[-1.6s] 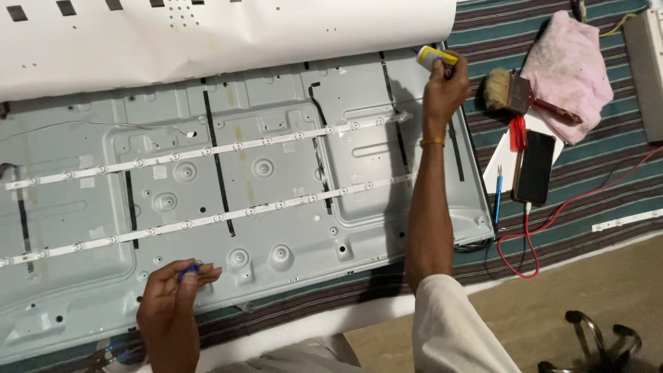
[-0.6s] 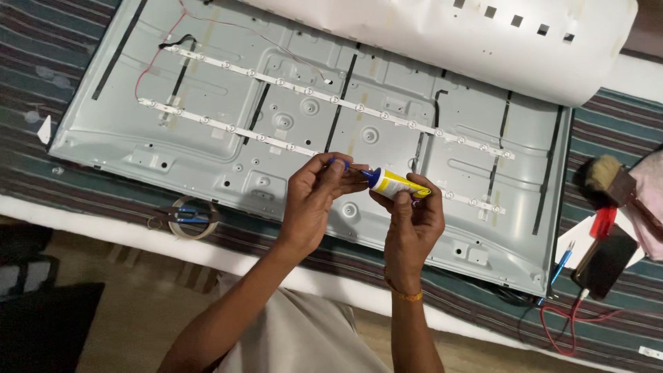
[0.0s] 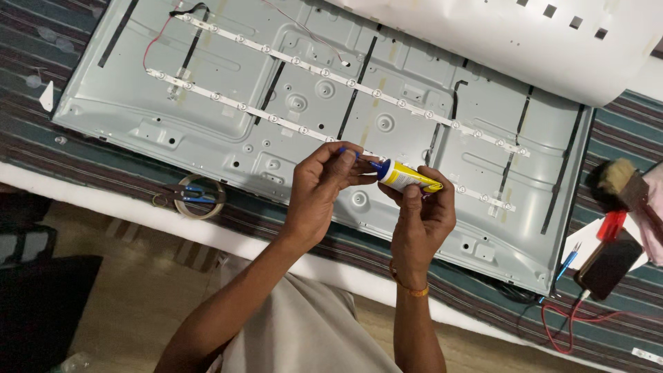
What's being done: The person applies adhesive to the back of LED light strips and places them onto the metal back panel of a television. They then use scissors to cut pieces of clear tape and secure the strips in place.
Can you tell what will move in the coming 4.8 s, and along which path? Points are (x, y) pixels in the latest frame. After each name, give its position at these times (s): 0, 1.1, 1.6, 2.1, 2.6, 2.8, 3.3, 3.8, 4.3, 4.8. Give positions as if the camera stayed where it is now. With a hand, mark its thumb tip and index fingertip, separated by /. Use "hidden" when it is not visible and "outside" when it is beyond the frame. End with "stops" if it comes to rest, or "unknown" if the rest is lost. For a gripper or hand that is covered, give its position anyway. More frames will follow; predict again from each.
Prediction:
yellow and white glue tube: (408, 178) (396, 183) (371, 181) (306, 137) (225, 127) (210, 130) (160, 114) (42, 122) (15, 104) (15, 112)
small blue glue cap: (349, 153) (335, 158) (332, 164) (256, 154) (180, 145) (188, 139) (134, 130) (37, 153) (27, 147) (15, 140)
left hand: (347, 153)/(361, 152) (336, 157)/(352, 157) (340, 172)/(348, 173) (256, 157)/(260, 147) (202, 148)/(203, 137) (190, 134)/(206, 155) (149, 144)/(144, 130) (49, 146)/(35, 144) (51, 113)/(39, 112) (5, 120)/outside
right hand: (413, 185)/(420, 168) (402, 189)/(409, 172) (381, 190)/(391, 176) (308, 126)/(309, 108) (222, 111)/(222, 94) (223, 128)/(226, 112) (199, 137)/(208, 115) (319, 158)/(323, 151) (278, 163)/(281, 155) (244, 154)/(242, 146)

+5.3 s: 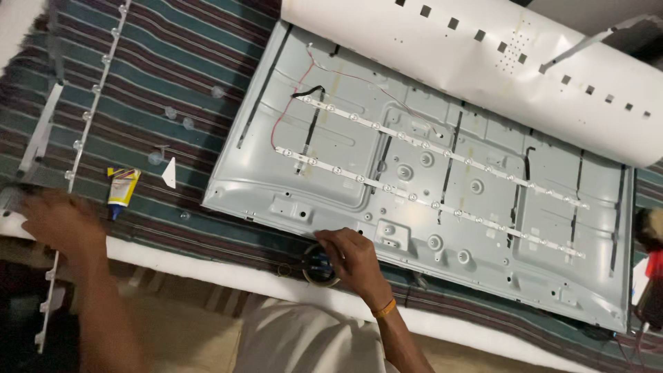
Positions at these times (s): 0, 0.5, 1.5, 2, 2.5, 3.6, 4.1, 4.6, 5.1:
long white LED strip: (85, 130) (60, 152) (329, 211) (390, 207) (423, 217) (446, 120) (443, 112) stops
left hand: (67, 194)/(53, 193) (42, 201)/(49, 203) (268, 214)/(274, 197) (331, 203)/(346, 190) (334, 206)/(347, 192) (390, 107)/(395, 97) (394, 98)/(401, 93) (390, 104)/(399, 93) (390, 105)/(398, 94)
right hand: (326, 244)/(318, 234) (324, 246)/(318, 236) (432, 237)/(464, 219) (481, 239)/(493, 221) (479, 240)/(482, 227) (513, 159)/(516, 148) (518, 155)/(517, 145) (515, 155)/(511, 146) (515, 152)/(509, 145)

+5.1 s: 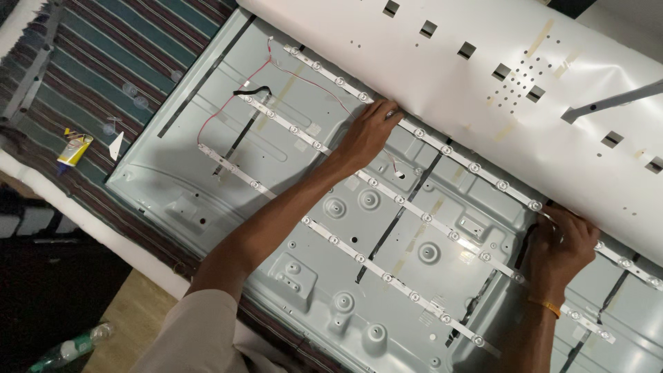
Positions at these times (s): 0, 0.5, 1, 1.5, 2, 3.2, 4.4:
long white LED strip: (445, 150) (438, 151) (429, 148) (421, 144) (415, 142) (416, 137) (417, 137)
left hand: (387, 126)/(399, 115) (385, 121)/(393, 111) (370, 122)/(376, 118) (357, 119)/(366, 118) (352, 117)/(365, 114) (352, 112)/(364, 109) (359, 111)/(365, 108)
right hand: (549, 227)/(542, 215) (541, 222)/(540, 212) (617, 262)/(630, 254) (629, 280)/(641, 280) (619, 285)/(627, 284) (620, 265)/(633, 268) (617, 268)/(631, 268)

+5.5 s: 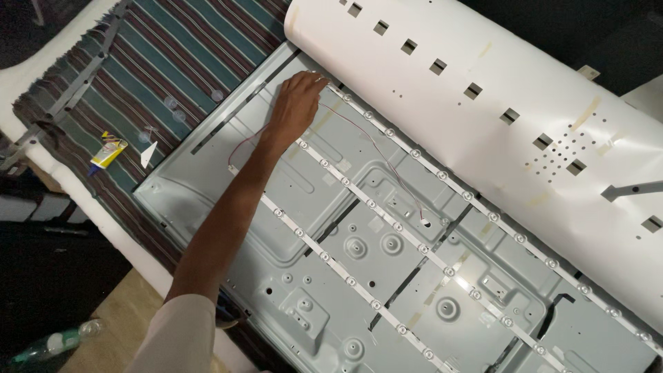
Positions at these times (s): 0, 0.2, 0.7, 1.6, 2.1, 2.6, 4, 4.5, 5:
left hand: (313, 97)/(326, 80) (311, 102)/(333, 81) (310, 102)/(332, 84) (236, 137)/(240, 125) (232, 198)/(236, 185) (258, 157)/(266, 144) (307, 108)/(329, 92) stops

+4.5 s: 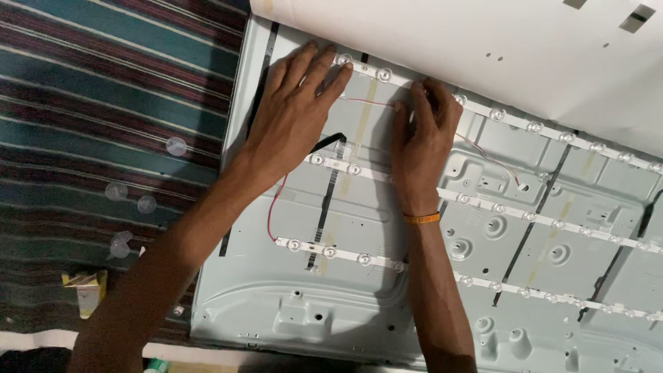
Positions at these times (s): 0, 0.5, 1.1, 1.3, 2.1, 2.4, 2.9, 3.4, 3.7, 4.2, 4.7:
left hand: (319, 99)/(345, 66) (320, 97)/(344, 65) (323, 136)/(336, 102) (300, 219)/(301, 190) (300, 314)/(295, 292) (304, 303)/(302, 282) (294, 286)/(311, 256) (312, 273)/(308, 250) (356, 302)/(350, 287) (519, 372)/(516, 355) outside
right hand: (401, 106)/(411, 84) (402, 106)/(412, 84) (415, 175)/(421, 157) (427, 269)/(430, 257) (387, 337)/(385, 328) (386, 336)/(385, 326) (383, 333)/(380, 320) outside outside outside outside

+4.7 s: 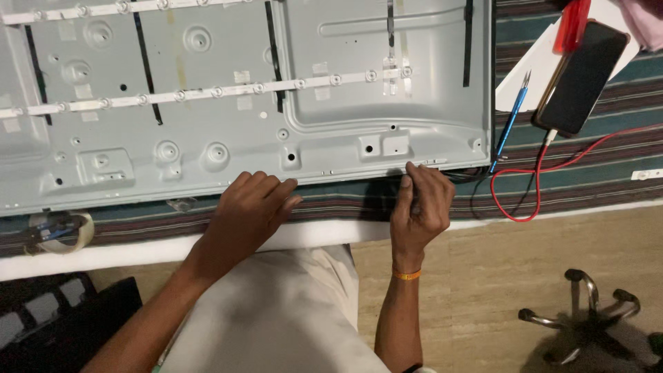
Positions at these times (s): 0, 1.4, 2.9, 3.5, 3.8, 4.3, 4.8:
left hand: (298, 202)/(293, 188) (302, 232)/(295, 219) (292, 239)/(286, 219) (292, 120)/(289, 99) outside outside outside
right hand: (409, 175)/(411, 165) (381, 214)/(422, 177) (391, 204)/(392, 199) (413, 16)/(412, 3) outside outside outside

